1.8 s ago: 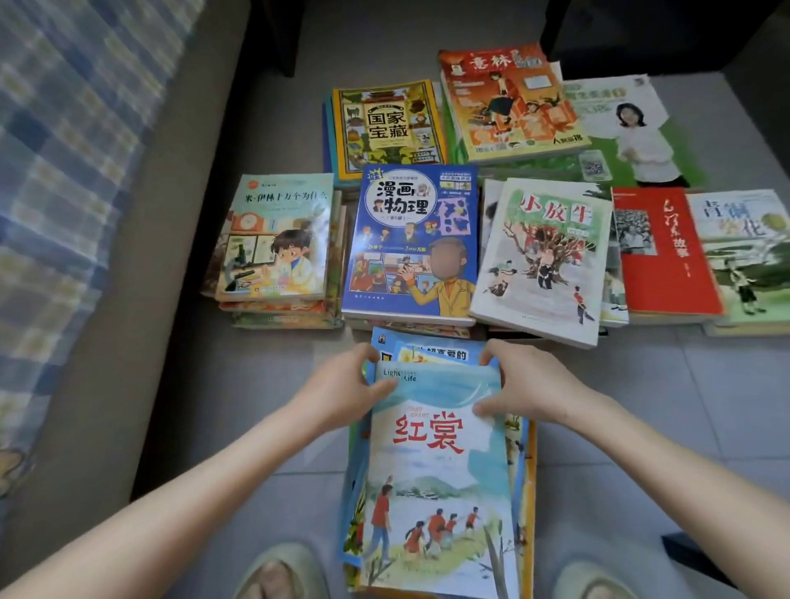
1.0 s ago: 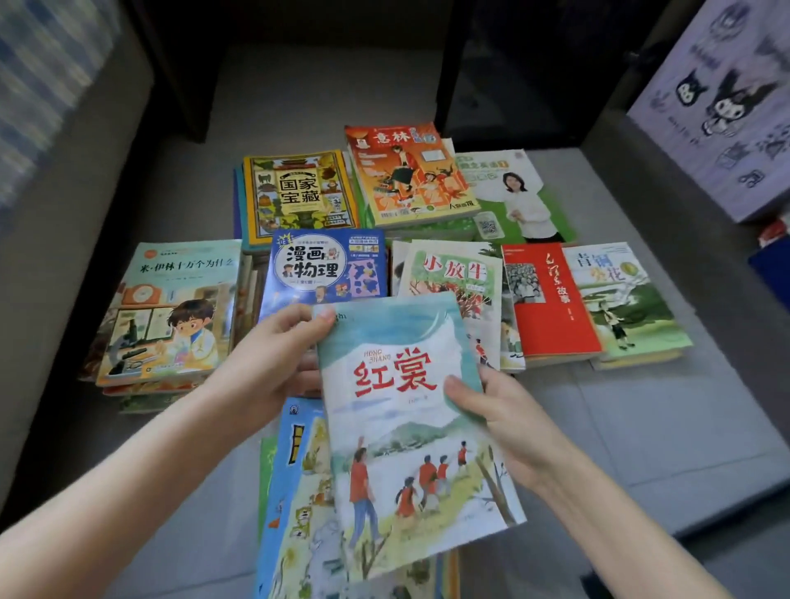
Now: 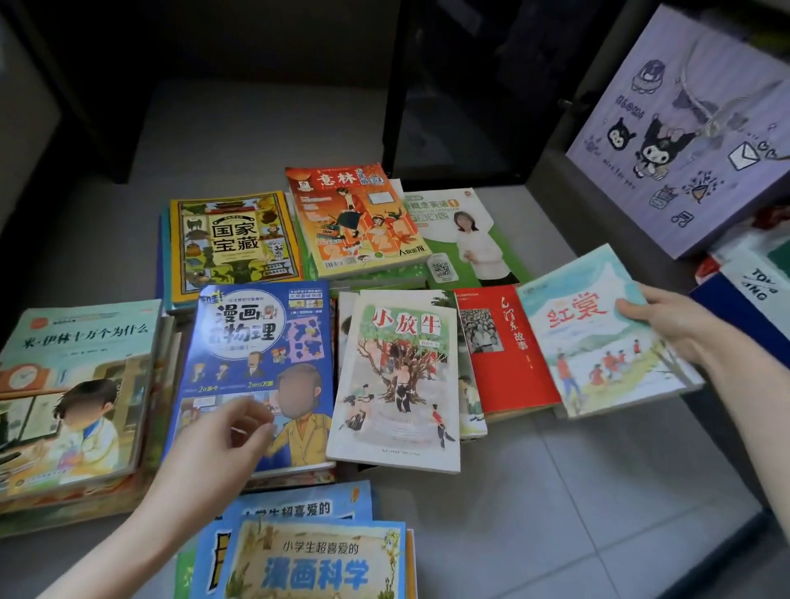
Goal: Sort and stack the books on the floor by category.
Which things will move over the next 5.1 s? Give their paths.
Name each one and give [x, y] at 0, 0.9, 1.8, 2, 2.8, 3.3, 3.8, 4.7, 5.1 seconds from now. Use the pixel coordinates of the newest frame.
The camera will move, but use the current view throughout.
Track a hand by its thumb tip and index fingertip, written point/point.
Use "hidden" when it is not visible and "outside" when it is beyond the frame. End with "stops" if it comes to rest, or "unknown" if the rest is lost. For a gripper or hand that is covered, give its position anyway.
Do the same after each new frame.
teal and white book 红裳: [602, 331] [589, 366] stops
blue-bordered science comic book: [318, 571] [318, 571] outside outside outside [455, 488] outside [467, 573] [502, 572]
orange-bordered science comic book: [411, 566] [411, 566] [411, 566] [411, 566] [411, 566] [411, 566] outside outside outside
blue science comic set cover with cartoon child: [290, 506] [290, 506] [290, 506] [290, 506] [290, 506] [290, 506] [290, 506] outside outside
left hand: [270, 422]/[278, 425] [307, 415]/[312, 418] outside outside [240, 568]/[247, 578] [199, 548]/[208, 554] outside [260, 519]/[240, 491] [231, 460]/[250, 498]
right hand: [613, 305]/[604, 292] [547, 287]/[536, 284] outside outside/[411, 583] [379, 556]/[372, 533] [488, 424]/[476, 405] outside [508, 473]/[516, 465] [536, 475]/[545, 463]

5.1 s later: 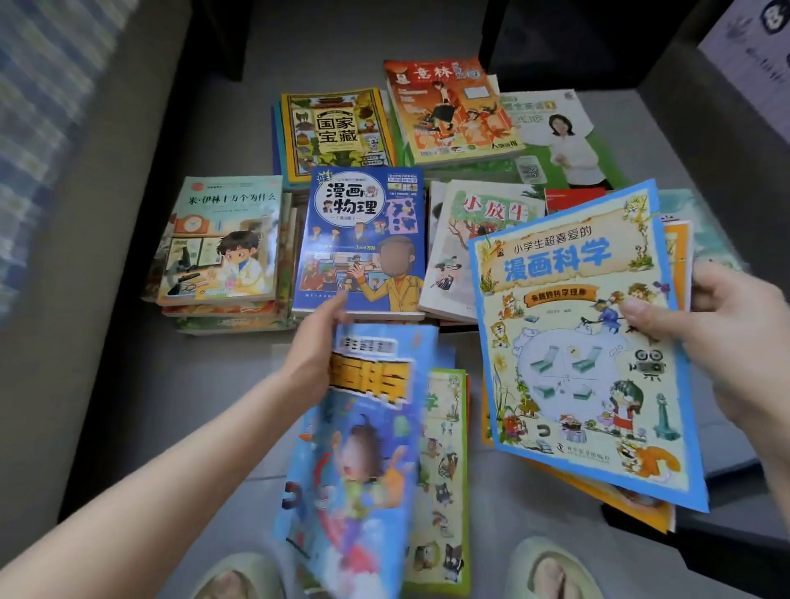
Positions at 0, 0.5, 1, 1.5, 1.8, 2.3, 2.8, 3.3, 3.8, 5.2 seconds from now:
blue-bordered science comic book: [583, 340] [433, 456] [402, 568] [411, 596] hidden hidden hidden hidden hidden hidden
orange-bordered science comic book: [623, 500] [339, 518] [388, 596] outside hidden hidden hidden hidden hidden hidden
blue science comic set cover with cartoon child: [358, 451] [371, 444] [384, 438] [400, 454] [415, 354] [420, 394] [414, 379] [415, 390] [415, 399] [420, 380]
right hand: [617, 305]/[630, 287] [466, 423]/[466, 417] [450, 388]/[451, 414] [430, 448]/[466, 396] [459, 404]/[474, 321] [464, 440]/[461, 377] [541, 279]/[469, 272] [495, 302]/[479, 315] [439, 313]/[423, 323] [567, 309]/[477, 295]

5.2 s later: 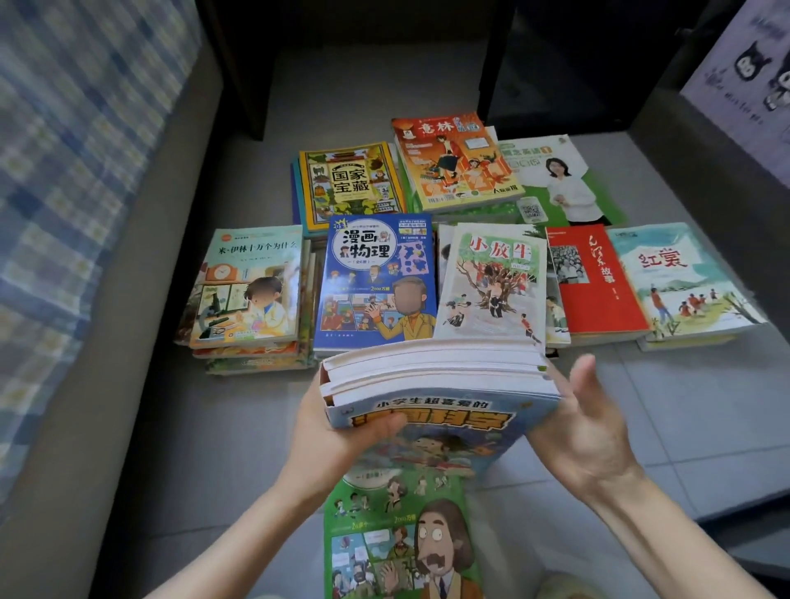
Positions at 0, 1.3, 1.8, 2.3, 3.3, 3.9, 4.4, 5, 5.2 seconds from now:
blue science comic set cover with cartoon child: [438, 414] [437, 409] [427, 344] [393, 220] [379, 273] [378, 270] [378, 270] hidden hidden
green chemistry comic book: [401, 537] [401, 537] [401, 537] [401, 537] [401, 537] [399, 496] [399, 472] [381, 279] [382, 291]
left hand: [403, 424]/[377, 362] [406, 436]/[358, 342] [398, 348]/[385, 312] [338, 194]/[349, 212] [341, 272]/[338, 276] [313, 448]/[307, 446] [367, 431]/[363, 419] [345, 212]/[301, 201] [339, 173]/[322, 159]
right hand: [568, 346]/[487, 333] [545, 460]/[489, 362] [457, 350]/[467, 309] [439, 210]/[431, 215] [411, 281]/[431, 280] [432, 439]/[459, 448] [438, 442]/[440, 434] [413, 214]/[443, 206] [358, 241]/[357, 201]

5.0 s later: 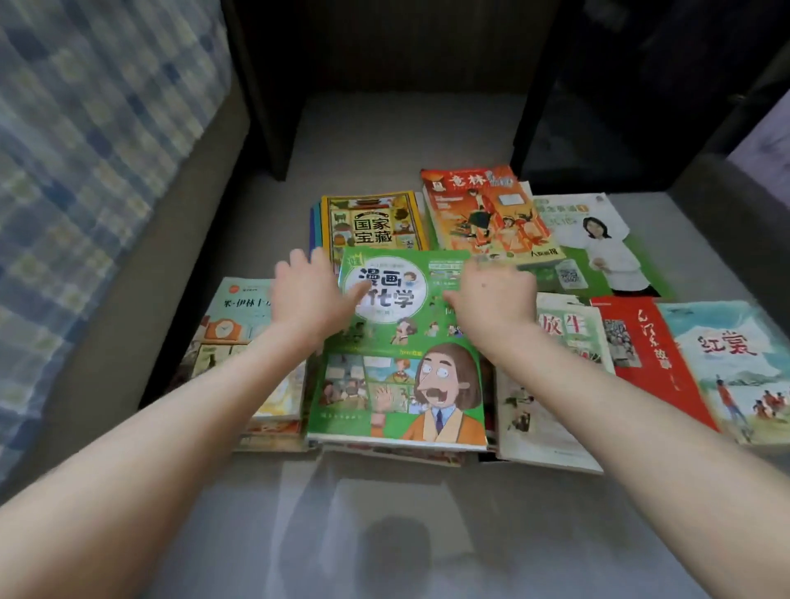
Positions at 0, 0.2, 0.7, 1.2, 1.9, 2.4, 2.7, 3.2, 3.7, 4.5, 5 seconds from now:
left hand: [367, 276]/[319, 259] [365, 234]/[346, 216] [294, 11]/[328, 2] unknown
right hand: [444, 283]/[479, 275] [381, 311]/[382, 263] [378, 156]/[374, 178] unknown

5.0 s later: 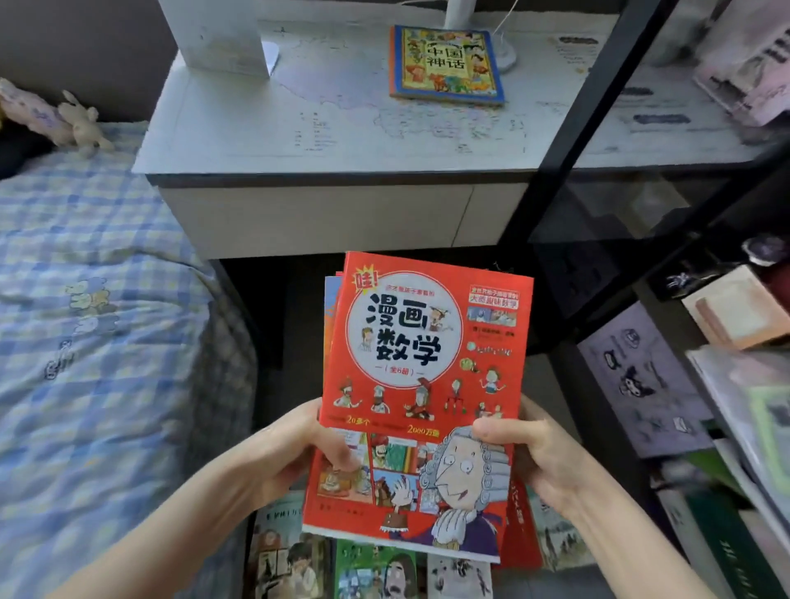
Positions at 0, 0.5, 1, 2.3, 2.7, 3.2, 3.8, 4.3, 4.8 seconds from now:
red math comic book: [422, 401] outside outside outside [385, 586] [376, 581] stops
orange book 二月谣: [331, 321] [379, 550] outside hidden outside outside outside [557, 556] [536, 570]
left hand: [361, 466]/[385, 421] outside outside outside [351, 590]/[349, 587] outside outside outside outside
right hand: [467, 438]/[457, 393] outside outside outside [411, 557]/[406, 559] outside outside [571, 544]/[582, 534] [551, 522]/[551, 515]

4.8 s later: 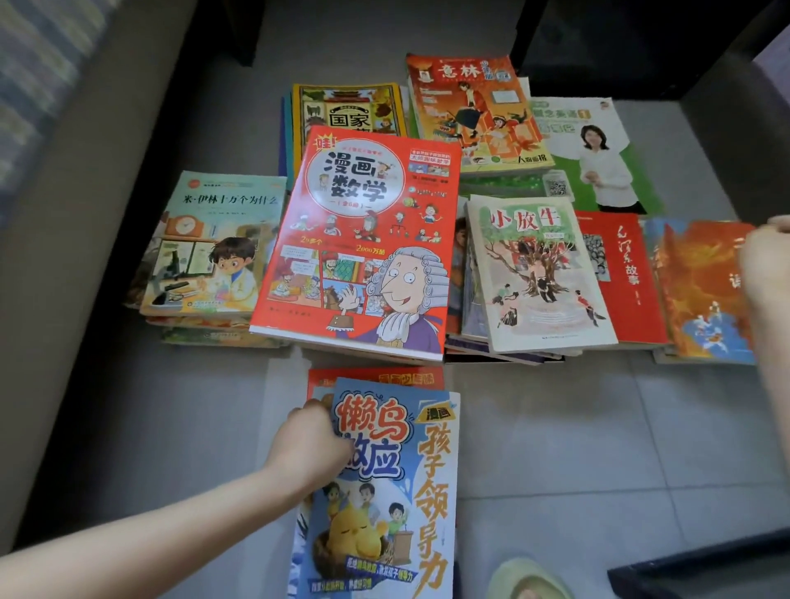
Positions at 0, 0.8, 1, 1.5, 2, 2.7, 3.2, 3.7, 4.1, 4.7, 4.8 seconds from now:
orange book 二月谣: [710, 290] [695, 273] stops
blue book with yellow bird 懒鸟效应: [380, 494] [398, 496] [540, 480] [534, 297] [548, 297] stops
pale blue book with phoenix 山海经: [300, 543] [302, 523] [358, 508] [359, 507] [308, 527] [178, 246] stops
red Rockefeller comic book: [374, 377] [374, 377] [374, 377] [374, 377] [374, 377] [374, 377] [372, 492] [370, 533] [375, 398] [372, 230] [370, 233]
left hand: [345, 433]/[338, 427] [322, 459]/[299, 455] [321, 454]/[301, 454] [335, 468]/[316, 459] [290, 489]/[282, 467] [109, 214]/[110, 188] [287, 460]/[293, 458] [339, 491]/[332, 474] [331, 277]/[314, 289] [338, 202]/[315, 208] [336, 209]/[307, 211]
right hand: [730, 242]/[725, 238] [437, 461]/[442, 465] [543, 408]/[541, 406] [556, 327]/[561, 352] [395, 497]/[373, 491] [404, 446]/[411, 450] [418, 446]/[444, 433] [421, 511]/[430, 469] [467, 374]/[461, 325] [411, 181]/[425, 158] [413, 189]/[431, 175]

